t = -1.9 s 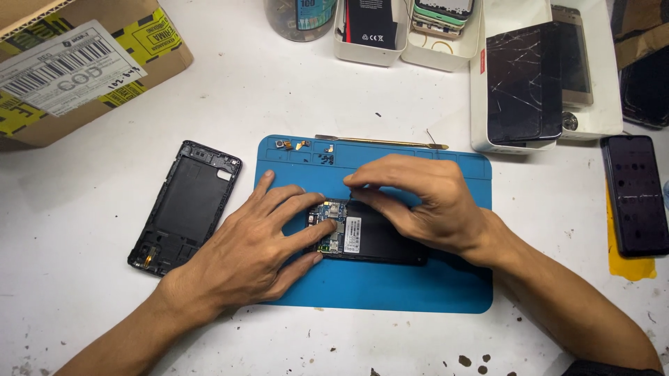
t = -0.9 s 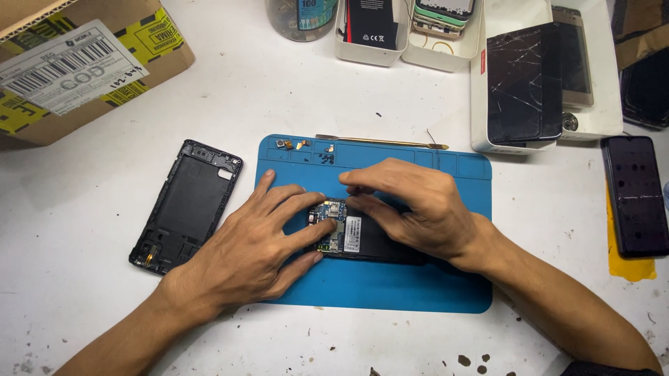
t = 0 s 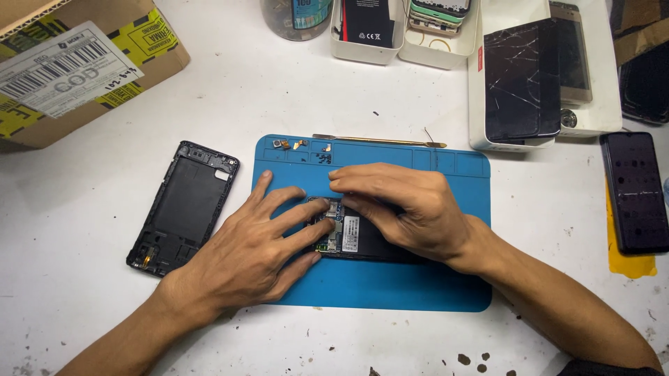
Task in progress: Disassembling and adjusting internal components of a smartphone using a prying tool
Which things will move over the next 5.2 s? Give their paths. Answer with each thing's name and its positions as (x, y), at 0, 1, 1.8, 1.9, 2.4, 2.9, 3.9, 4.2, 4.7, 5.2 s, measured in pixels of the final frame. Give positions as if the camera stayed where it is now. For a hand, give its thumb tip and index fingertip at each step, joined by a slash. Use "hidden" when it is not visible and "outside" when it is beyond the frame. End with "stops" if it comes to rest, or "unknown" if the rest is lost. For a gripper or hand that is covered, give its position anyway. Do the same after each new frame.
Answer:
right hand: (344, 202)/(336, 187) (349, 200)/(337, 195) (342, 199)/(350, 188) (342, 198)/(350, 185) (340, 205)/(339, 194) (350, 205)/(333, 194) (336, 207)/(336, 171) (346, 202)/(335, 187) (343, 208)/(340, 200) (345, 202)/(339, 190)

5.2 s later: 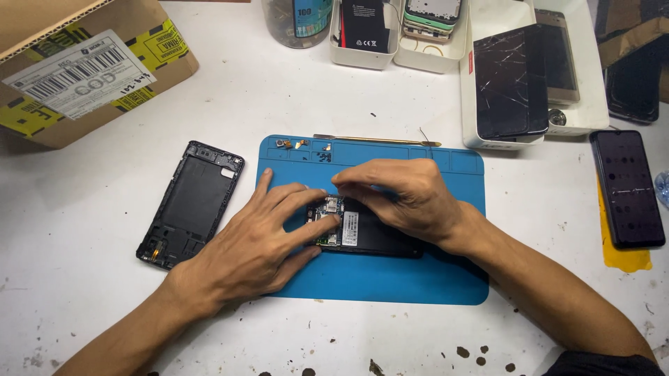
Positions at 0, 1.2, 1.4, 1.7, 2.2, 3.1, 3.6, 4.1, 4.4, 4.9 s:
left hand: (317, 250)/(336, 224) (319, 251)/(328, 226) (319, 251)/(327, 226) (319, 251)/(327, 226) (319, 251)/(326, 226) (321, 255)/(320, 212) (321, 255)/(322, 212) (315, 256)/(316, 205) stops
right hand: (344, 194)/(338, 183) (360, 262)/(345, 259) (353, 253)/(344, 245) (343, 252)/(344, 245) stops

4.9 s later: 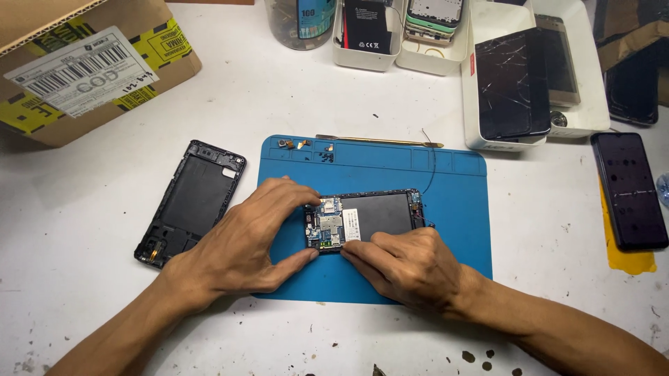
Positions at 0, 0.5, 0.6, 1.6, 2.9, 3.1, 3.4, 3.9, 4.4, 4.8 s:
opened smartphone with exposed circuit board: (365, 221) (370, 235) (374, 241) stops
left hand: (314, 251)/(318, 203) (318, 264)/(328, 231) (321, 269)/(332, 240) (327, 269)/(323, 221) stops
right hand: (348, 253)/(347, 244) (386, 203)/(351, 189) (382, 182)/(351, 167) (372, 166)/(356, 153) (354, 210)/(353, 200) (354, 216)/(348, 202) (354, 215)/(352, 203) (354, 209)/(359, 197) (361, 211)/(348, 196) (354, 211)/(353, 186)

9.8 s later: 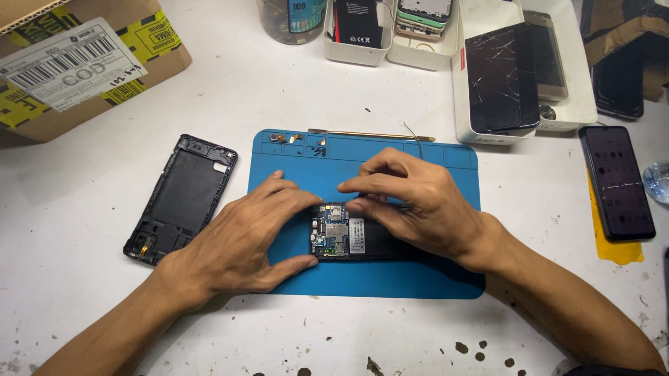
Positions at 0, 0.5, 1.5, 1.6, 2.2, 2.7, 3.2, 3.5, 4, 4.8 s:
left hand: (316, 261)/(321, 203) (317, 261)/(322, 207) (317, 261)/(320, 205) (318, 262)/(321, 205) (317, 261)/(326, 225) stops
right hand: (351, 207)/(343, 187) (355, 205)/(342, 175) (367, 199)/(344, 171) (369, 198)/(342, 176) (365, 187)/(350, 167) (353, 213)/(345, 203) (357, 198)/(366, 204) (353, 195)/(359, 199) (335, 156)/(334, 148) (280, 145)/(273, 124)

